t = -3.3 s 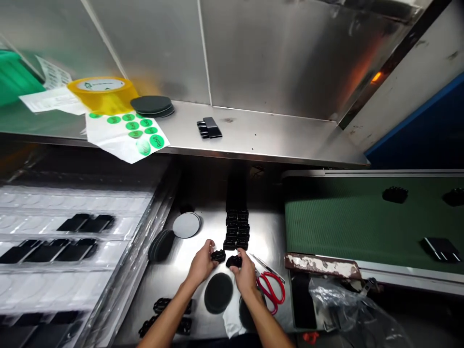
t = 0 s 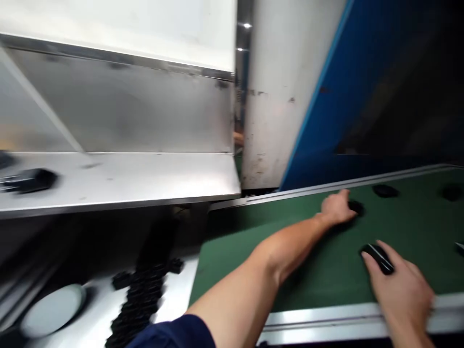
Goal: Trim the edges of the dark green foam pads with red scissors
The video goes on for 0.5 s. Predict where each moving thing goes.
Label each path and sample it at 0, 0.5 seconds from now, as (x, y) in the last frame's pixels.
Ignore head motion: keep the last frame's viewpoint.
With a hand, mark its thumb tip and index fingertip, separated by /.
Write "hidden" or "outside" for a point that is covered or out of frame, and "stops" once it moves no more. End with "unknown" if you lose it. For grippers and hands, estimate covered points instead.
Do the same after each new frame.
black plastic part: (355, 208) (94, 313)
black plastic part: (377, 258) (136, 335)
left hand: (363, 215)/(352, 195) (94, 323)/(109, 289)
right hand: (376, 251)/(388, 243) outside/(141, 315)

